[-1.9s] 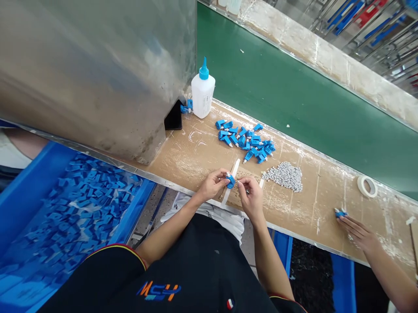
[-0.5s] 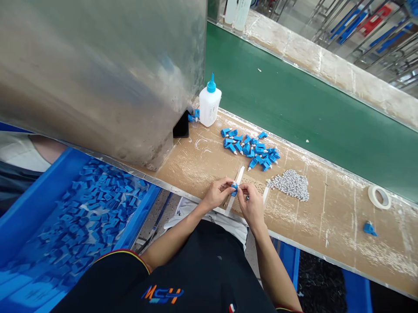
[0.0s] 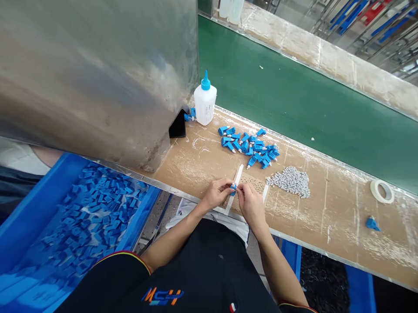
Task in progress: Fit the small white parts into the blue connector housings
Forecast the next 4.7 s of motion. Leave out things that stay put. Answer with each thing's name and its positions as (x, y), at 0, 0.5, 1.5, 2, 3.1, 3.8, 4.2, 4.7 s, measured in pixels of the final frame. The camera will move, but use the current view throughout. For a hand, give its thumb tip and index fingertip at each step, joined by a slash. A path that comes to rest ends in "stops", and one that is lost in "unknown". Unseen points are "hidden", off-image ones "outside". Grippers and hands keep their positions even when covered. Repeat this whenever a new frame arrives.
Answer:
blue connector housing: (233, 189) (236, 185) (356, 221) stops
blue connector housing: hidden hidden hidden (249, 178) (238, 184) stops
left hand: (237, 190)/(236, 189) (245, 187)/(243, 181) (258, 160)/(262, 158) (241, 174)/(238, 175) (239, 183)/(237, 175) (239, 183)/(237, 177) (239, 185)/(242, 177) (240, 186)/(242, 177)
right hand: (237, 187)/(236, 192) (240, 189)/(239, 188) (355, 213)/(355, 219) (303, 197)/(299, 198) (268, 197)/(267, 202) (250, 193)/(251, 198) (261, 192)/(262, 197) (258, 192)/(259, 197)

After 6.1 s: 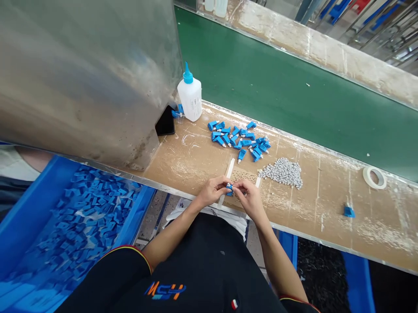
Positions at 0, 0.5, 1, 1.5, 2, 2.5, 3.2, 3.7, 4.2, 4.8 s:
blue connector housing: (229, 190) (252, 185) (334, 207) (352, 210) (352, 210) hidden hidden hidden hidden hidden
blue connector housing: (242, 155) (242, 155) (242, 155) (241, 157) (230, 171) (228, 178) (228, 180) (229, 188) stops
left hand: (234, 190)/(231, 188) (254, 187)/(255, 182) (242, 157)/(239, 154) (237, 161)/(239, 160) (230, 172)/(228, 167) (228, 177)/(227, 166) (232, 182)/(224, 175) (230, 190)/(225, 184) (230, 190)/(228, 185) (231, 191)/(228, 186)
right hand: (232, 186)/(233, 191) (249, 189)/(248, 187) (327, 203)/(325, 204) (274, 195)/(270, 195) (265, 195)/(265, 199) (259, 195)/(259, 199) (241, 190)/(242, 194) (244, 186)/(245, 191) (234, 184)/(233, 189) (232, 186)/(232, 190)

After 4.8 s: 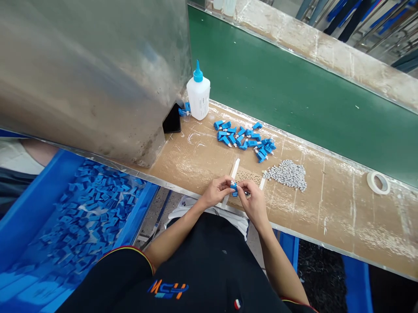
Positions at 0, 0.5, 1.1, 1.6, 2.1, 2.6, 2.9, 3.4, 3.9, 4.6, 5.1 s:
blue connector housing: (234, 189) (236, 188) (252, 188) (289, 200) (356, 217) stops
blue connector housing: hidden hidden hidden hidden hidden (245, 168) (238, 181) (235, 184) (233, 186) (235, 189) (234, 191)
left hand: (237, 191)/(233, 186) (237, 191)/(235, 187) (258, 194)/(259, 186) (259, 182)/(263, 176) (260, 157)/(263, 160) (245, 169)/(243, 167) (240, 181)/(232, 178) (238, 186)/(232, 183) (235, 186)/(231, 183) (235, 191)/(234, 186) (236, 192)/(234, 187)
right hand: (238, 186)/(237, 190) (237, 191)/(237, 189) (255, 192)/(254, 192) (292, 201)/(292, 198) (348, 207)/(350, 209) (297, 190)/(295, 192) (292, 196)/(293, 198) (255, 193)/(254, 196) (246, 188)/(246, 192) (239, 187)/(238, 192) (238, 188)/(237, 193)

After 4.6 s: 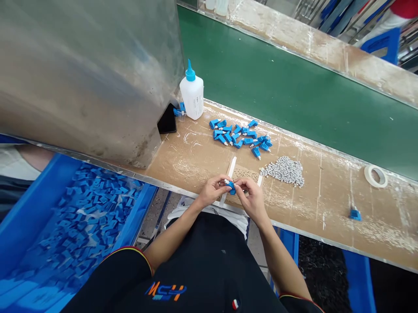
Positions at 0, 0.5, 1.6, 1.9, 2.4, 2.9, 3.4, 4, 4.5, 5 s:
blue connector housing: (231, 187) (231, 188) (231, 182) (255, 184) (347, 213) stops
blue connector housing: (256, 152) (256, 152) (256, 152) (256, 152) (246, 163) (233, 176) (226, 182) stops
left hand: (232, 189)/(231, 184) (233, 190)/(231, 185) (238, 185)/(239, 181) (264, 189)/(264, 185) (256, 153)/(255, 157) (241, 176)/(233, 173) (231, 182)/(230, 176) (228, 179)/(230, 175) stops
right hand: (235, 185)/(235, 190) (234, 186)/(233, 190) (235, 187)/(234, 189) (260, 190)/(259, 191) (347, 211)/(342, 208) (298, 187)/(294, 188) (272, 194)/(272, 197) (262, 195)/(260, 199) (262, 194)/(262, 198) (246, 187)/(246, 190)

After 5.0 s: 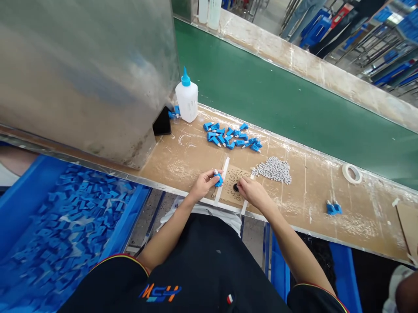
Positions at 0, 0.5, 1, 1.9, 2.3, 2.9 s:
blue connector housing: (219, 179) (219, 179) (219, 180) (219, 183) (219, 183) (238, 180)
left hand: (220, 177)/(223, 174) (221, 179)/(224, 174) (221, 179)/(224, 175) (222, 183)/(219, 179) (223, 185)/(219, 182) (245, 183)/(240, 178)
right hand: (238, 186)/(238, 188) (243, 181)/(242, 184) (244, 179)/(243, 182) (223, 181)/(223, 184) (221, 181)/(223, 186) (235, 185)/(238, 182)

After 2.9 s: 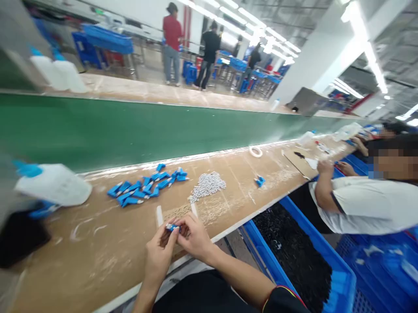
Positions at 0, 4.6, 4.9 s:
left hand: (177, 227)/(176, 222) outside outside

